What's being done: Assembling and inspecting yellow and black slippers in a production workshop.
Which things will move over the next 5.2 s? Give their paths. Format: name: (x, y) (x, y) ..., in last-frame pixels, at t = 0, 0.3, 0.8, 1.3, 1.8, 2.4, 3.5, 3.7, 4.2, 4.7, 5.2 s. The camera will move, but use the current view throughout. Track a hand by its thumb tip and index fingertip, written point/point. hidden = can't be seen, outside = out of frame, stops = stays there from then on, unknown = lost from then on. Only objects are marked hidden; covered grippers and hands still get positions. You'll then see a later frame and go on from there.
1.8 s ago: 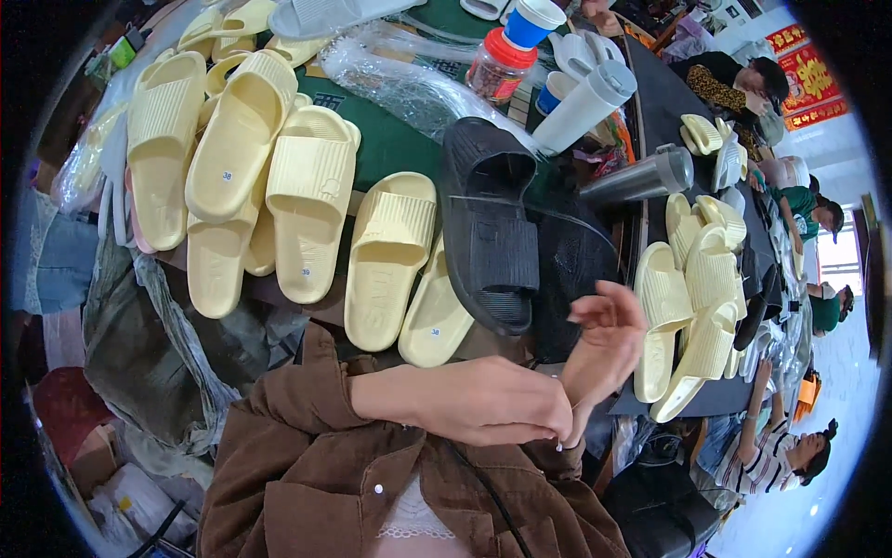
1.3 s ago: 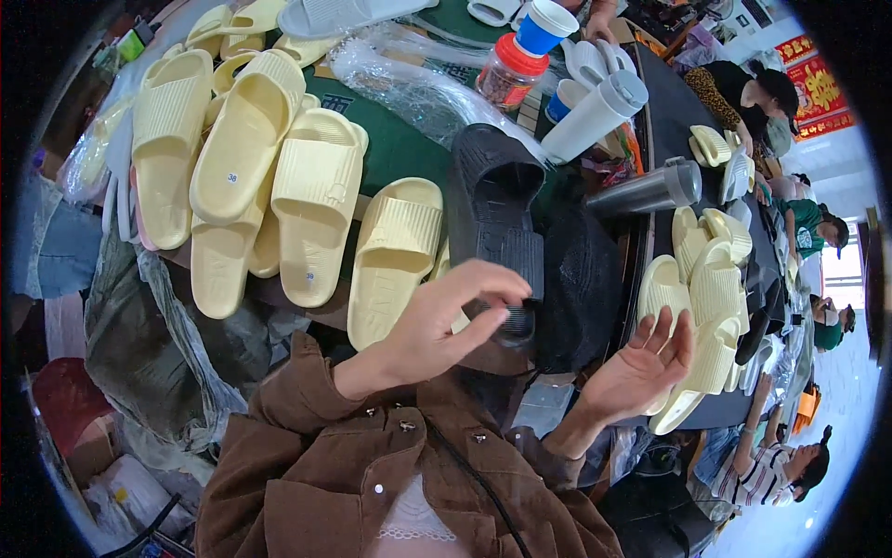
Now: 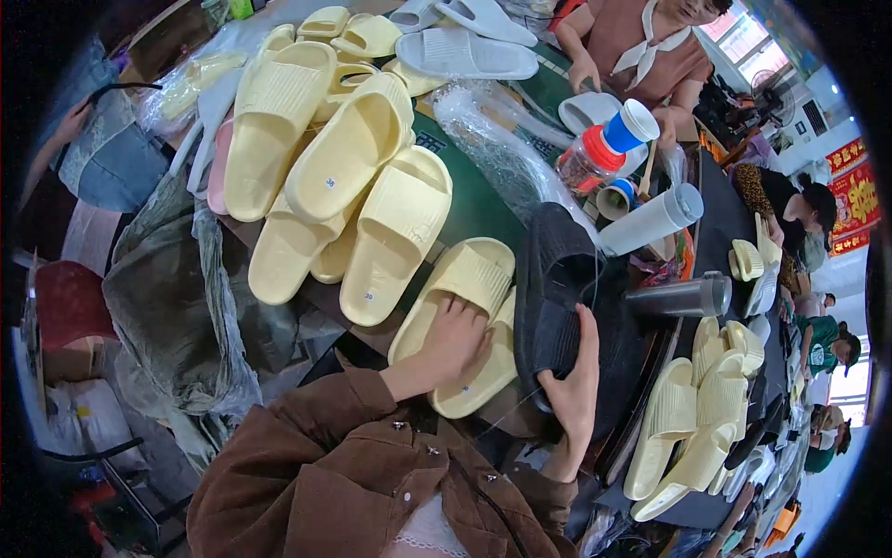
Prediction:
pair of yellow slippers: (464, 318) (466, 327) (462, 325) (427, 250) (226, 33) (245, 79) (223, 98) (224, 84) stops
black slipper: (546, 279) (568, 286) (575, 308) (571, 287) (557, 296) (533, 293) (530, 296) (531, 294) (533, 285) (532, 283) (518, 225)
black slipper: (557, 339) (582, 343) (597, 338) (551, 364) (552, 366) (513, 378) (509, 380) (508, 375) (515, 368) (510, 362) (497, 363)
thin clear plastic tie: (592, 300) (536, 421) (560, 443) (578, 383) (592, 321) (562, 301) (554, 296) (553, 298) (585, 325) (573, 313) (548, 317)
left hand: (487, 335)/(479, 318) (484, 349)/(480, 331) (471, 366)/(477, 337) (422, 321)/(427, 283) (192, 47)/(191, 34) (228, 72)/(222, 57) (189, 109)/(187, 92) (222, 113)/(225, 87) (508, 312)/(524, 262) (542, 270)/(548, 224) (509, 205)/(548, 161)
right hand: (544, 367)/(584, 307) (566, 373)/(605, 318) (584, 369)/(616, 326) (544, 381)/(585, 326) (537, 383)/(578, 330) (507, 386)/(540, 332) (513, 386)/(543, 331) (515, 386)/(545, 331) (503, 386)/(558, 337) (483, 365)/(550, 324) (476, 408)/(528, 358)

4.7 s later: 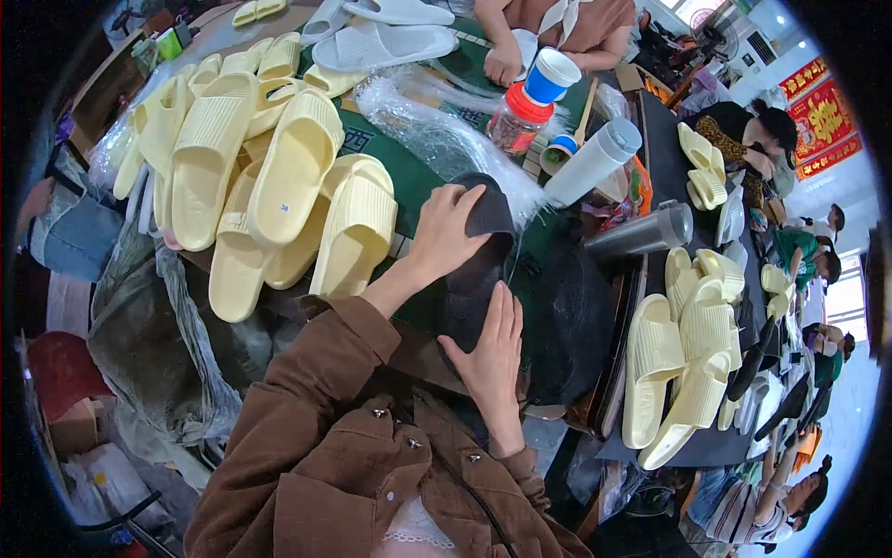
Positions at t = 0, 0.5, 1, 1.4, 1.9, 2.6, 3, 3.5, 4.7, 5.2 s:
black slipper: (478, 248) (449, 194) (499, 252) (500, 268) (488, 258) (436, 277) (426, 287) (434, 285) (433, 300) (433, 300)
black slipper: (464, 328) (449, 332) (458, 338) (467, 347) (478, 346) (502, 328) (478, 333) (490, 329) stops
thin clear plastic tie: (514, 265) (486, 275) hidden hidden hidden hidden hidden hidden (450, 383) (402, 418)
left hand: (487, 234)/(482, 187) (436, 177)/(462, 125) (490, 236)/(533, 225) (456, 296)/(488, 263) (483, 310)/(509, 303) (456, 330)/(478, 285) (462, 320)/(477, 282) (451, 328)/(468, 296) (409, 353)/(421, 342) (399, 376)/(419, 355)
right hand: (447, 339)/(503, 285) (450, 384)/(487, 323) (464, 398)/(522, 348) (465, 397)/(522, 348) (474, 396)/(536, 353) (536, 343)/(573, 309) (504, 335)/(529, 302) (514, 343)/(533, 305) (517, 414)/(511, 394) (459, 433)/(446, 412)

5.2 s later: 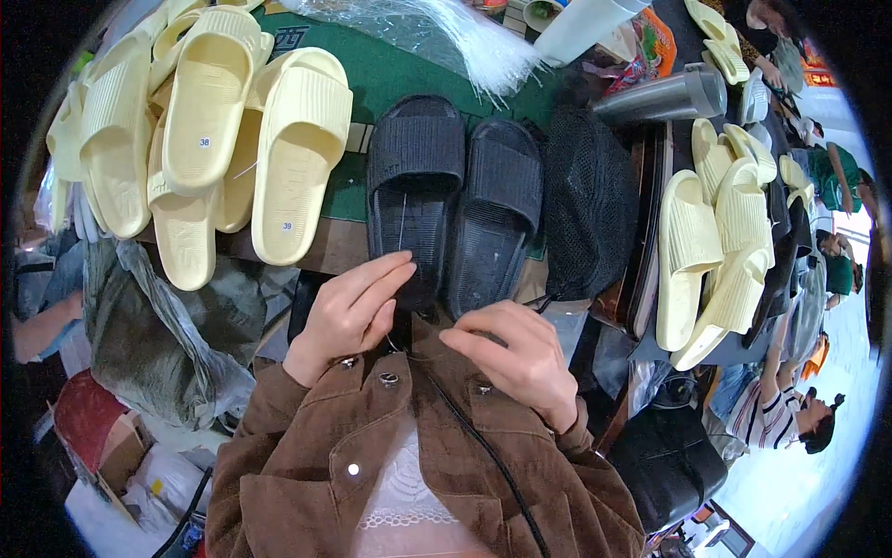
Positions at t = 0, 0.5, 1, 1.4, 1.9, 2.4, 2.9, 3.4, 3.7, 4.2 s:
black slipper: (414, 195) (414, 195) (413, 185) (412, 187) (417, 186) (416, 185) (417, 185) (416, 186) (417, 225) (417, 225)
thin clear plastic tie: (401, 349) (413, 309) (521, 139) (527, 142) (486, 118) (475, 91) (436, 102) (467, 114) (467, 97) (468, 95)
left hand: (391, 295)/(408, 266) (374, 268)/(412, 214) (455, 254)/(436, 182) (471, 239)/(441, 186) (470, 219)/(444, 199) (468, 217)/(445, 195) (469, 218)/(447, 192) (461, 232)/(447, 200) (448, 111)/(453, 94) (458, 99)/(459, 98)
right hand: (471, 355)/(452, 335) (484, 319)/(470, 295) (484, 240)/(476, 220) (490, 234)/(482, 215) (506, 235)/(498, 214) (478, 98)/(482, 89) (443, 104)/(452, 99) (468, 95)/(465, 90) (474, 91)/(476, 85) (479, 93)/(478, 84)

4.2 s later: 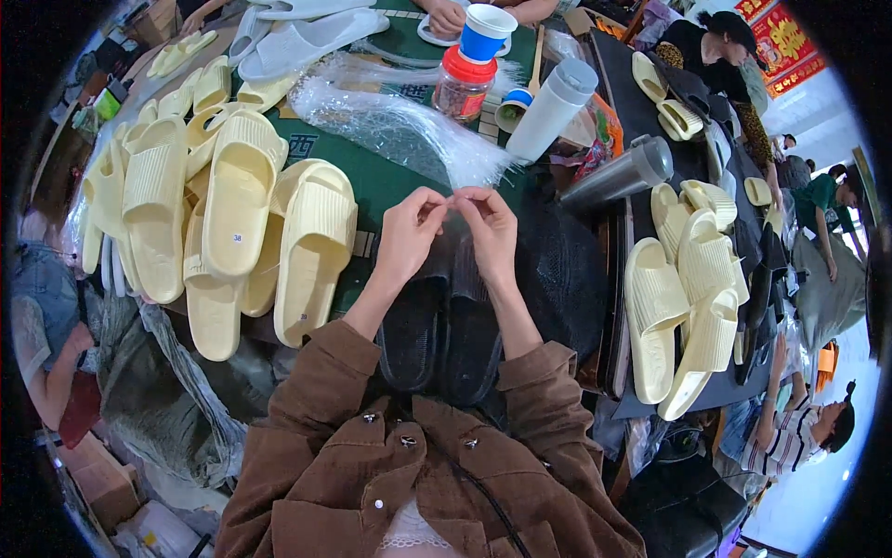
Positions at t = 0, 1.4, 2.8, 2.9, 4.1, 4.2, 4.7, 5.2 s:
right hand: (459, 200)/(458, 191) (459, 202)/(455, 198) (454, 208)/(454, 208) (452, 209)/(453, 209) (442, 209)/(442, 212) (440, 211)/(442, 214) (438, 211)/(437, 213) (445, 208)/(442, 208)

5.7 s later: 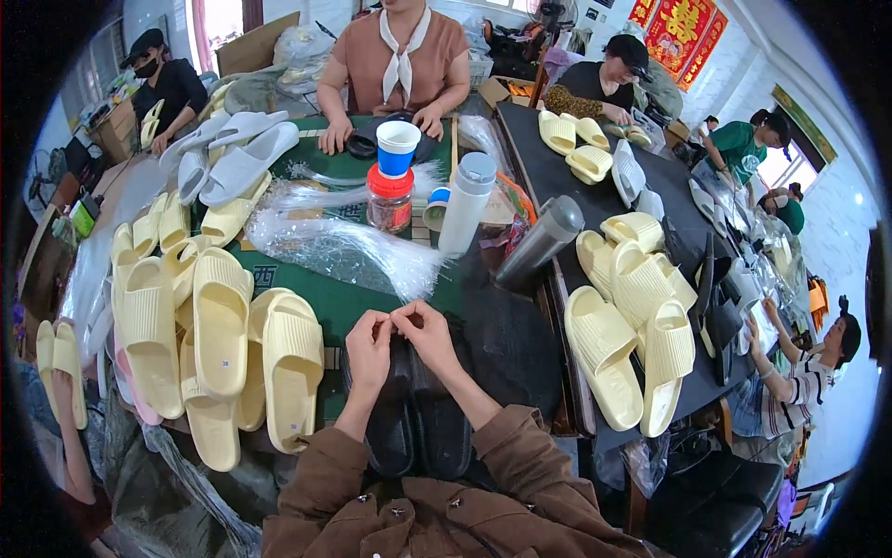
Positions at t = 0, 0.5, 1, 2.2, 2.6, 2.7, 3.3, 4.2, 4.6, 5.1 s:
black slipper: (389, 405) (389, 405) (389, 405) (375, 378) (374, 378) (374, 377) (373, 372) stops
thin clear plastic tie: (390, 317) (391, 316) (399, 309) (399, 316) (419, 313) (417, 318) (427, 322) stops
left hand: (387, 321)/(386, 322) (387, 319)/(387, 319) (393, 330)/(393, 314) (421, 416)/(420, 391) stops
right hand: (394, 316)/(395, 318) (395, 314)/(395, 317) (405, 307)/(404, 307) (416, 301)/(414, 304) (437, 297)/(433, 299) (434, 308)/(432, 307) (441, 380)/(439, 353) (656, 385)/(674, 371) (656, 374)/(675, 358) (666, 373)/(677, 358)

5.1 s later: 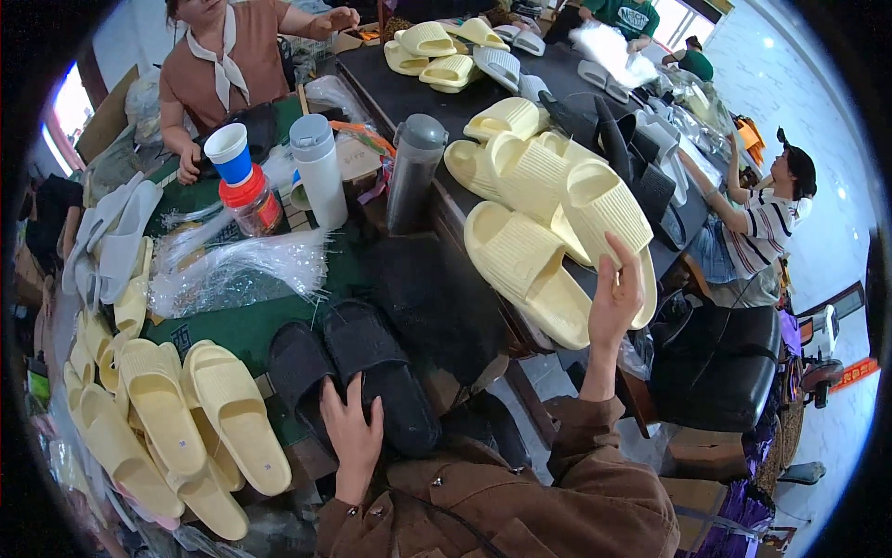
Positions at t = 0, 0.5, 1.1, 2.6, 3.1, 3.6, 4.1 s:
yellow slipper: (610, 234) (598, 222) (600, 228) (593, 235) (594, 232) (579, 214) (612, 214)
left hand: (374, 400)/(354, 375) (373, 401)/(353, 375) (362, 394)/(340, 368) (366, 398)/(344, 374) (376, 398)/(356, 371) (383, 394)/(364, 369) (391, 389)/(370, 362)
right hand: (604, 259)/(610, 238) (580, 252)/(578, 220) (561, 257)/(568, 247) (550, 253)/(558, 222) (546, 252)/(545, 236) (560, 243)/(561, 230) (597, 237)/(605, 219)

